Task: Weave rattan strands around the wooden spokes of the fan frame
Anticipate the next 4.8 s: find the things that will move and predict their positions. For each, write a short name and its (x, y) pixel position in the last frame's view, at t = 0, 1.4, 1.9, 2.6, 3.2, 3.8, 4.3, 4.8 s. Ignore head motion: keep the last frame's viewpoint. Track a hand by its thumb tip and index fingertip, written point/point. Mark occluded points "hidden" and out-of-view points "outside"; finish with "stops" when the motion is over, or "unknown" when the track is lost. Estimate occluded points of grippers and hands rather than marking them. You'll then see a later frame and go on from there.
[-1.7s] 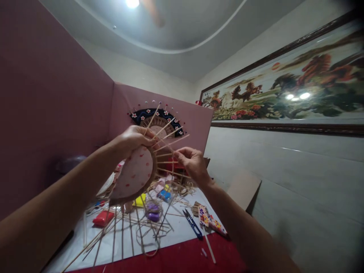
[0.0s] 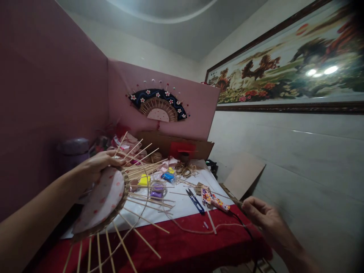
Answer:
fan frame with wooden spokes and dotted fabric center: (111, 203) (131, 253) (130, 254) (127, 253) (122, 253) (127, 250) (139, 240) (144, 236)
thin tan rattan strand: (196, 220) (182, 224) (179, 223) (184, 220) (182, 205) (170, 223) (178, 214) (189, 214)
left hand: (127, 165)/(128, 157) (161, 209)/(163, 201) (162, 209)/(163, 201) (155, 209)/(160, 199) (150, 212)/(154, 202) (155, 207)/(157, 198) (163, 200)/(164, 192) (166, 200)/(166, 193)
right hand: (245, 201)/(249, 210) (180, 200)/(172, 201) (178, 200)/(168, 205) (188, 198)/(174, 197) (191, 193)/(189, 195) (177, 231)/(176, 230) (183, 210)/(179, 209) (205, 188)/(197, 186)

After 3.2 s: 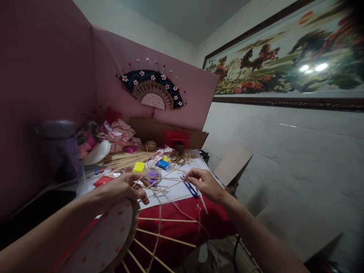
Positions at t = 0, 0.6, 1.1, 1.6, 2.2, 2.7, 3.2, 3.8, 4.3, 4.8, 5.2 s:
fan frame with wooden spokes and dotted fabric center: (118, 235) (124, 233) (135, 223) (140, 219) (137, 216) (138, 213) (138, 214) (136, 219) (135, 222) stops
thin tan rattan strand: (177, 190) (166, 206) (173, 198) (184, 198) (183, 198) (183, 198) (182, 198) (180, 197) (168, 201) stops
floral-patterned hot glue gun: (205, 184) (205, 184) (205, 184) (205, 184) (203, 182) (202, 181) (204, 177) (197, 168) (174, 178) stops
left hand: (146, 196)/(150, 187) (151, 192)/(153, 183) (159, 186)/(160, 178) (162, 186)/(161, 179) (156, 186)/(158, 181) (157, 186)/(158, 180) (158, 186)/(159, 181) (157, 188)/(158, 183) stops
right hand: (186, 179)/(185, 181) (173, 213)/(171, 213) (178, 195)/(173, 194) (199, 175)/(192, 173) (208, 189)/(206, 178) (205, 191)/(201, 178) (206, 184)/(205, 176) (196, 174)/(196, 181) (171, 185)/(175, 194) stops

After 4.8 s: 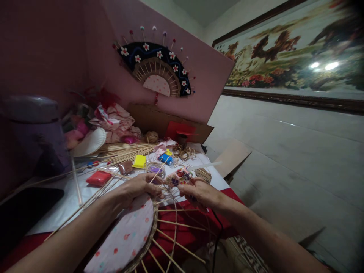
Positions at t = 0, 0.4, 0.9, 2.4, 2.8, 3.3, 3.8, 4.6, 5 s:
thin tan rattan strand: (175, 208) (175, 208) (176, 208) (175, 209) (176, 207) (176, 204) (183, 198) (183, 197) (177, 196)
floral-patterned hot glue gun: (182, 178) (181, 178) (182, 178) (182, 178) (183, 177) (195, 167) (204, 173) (215, 183) (215, 183)
right hand: (178, 185)/(186, 197) (178, 186)/(185, 196) (180, 186)/(185, 196) (179, 185)/(189, 198) (180, 184)/(185, 197) (192, 172)/(190, 182) unknown

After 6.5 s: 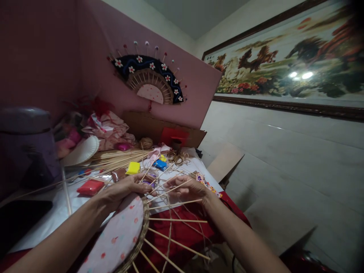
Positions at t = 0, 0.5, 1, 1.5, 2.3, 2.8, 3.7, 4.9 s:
left hand: (153, 189)/(157, 180) (154, 191)/(158, 183) (153, 192)/(158, 184) (154, 192)/(157, 184) (155, 188)/(158, 181) (156, 189)/(158, 188) (154, 188)/(155, 189) (154, 192)/(159, 188)
right hand: (175, 187)/(169, 184) (168, 188)/(165, 180) (167, 190)/(163, 184) (167, 191)/(163, 186) (164, 191)/(161, 186) (164, 193)/(163, 187) (162, 192)/(162, 188) (162, 191)/(163, 191)

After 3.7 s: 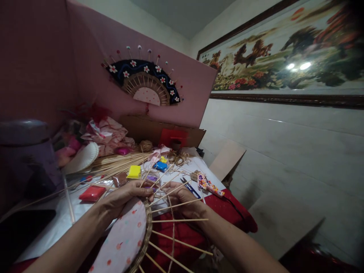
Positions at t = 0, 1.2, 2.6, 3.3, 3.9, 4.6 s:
left hand: (154, 191)/(156, 192) (154, 195)/(159, 190) (153, 180)/(157, 187) (156, 188)/(159, 188) (156, 194)/(161, 189) (156, 196)/(162, 189)

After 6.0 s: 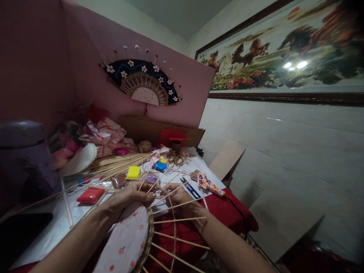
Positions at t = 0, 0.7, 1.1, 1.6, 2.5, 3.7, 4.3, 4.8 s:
right hand: (163, 195)/(166, 195) (163, 196)/(165, 195) (162, 196)/(165, 195) (162, 196)/(166, 195) (165, 199)/(166, 195) (164, 198)/(164, 194) (164, 198)/(164, 193) (174, 193)/(171, 194)

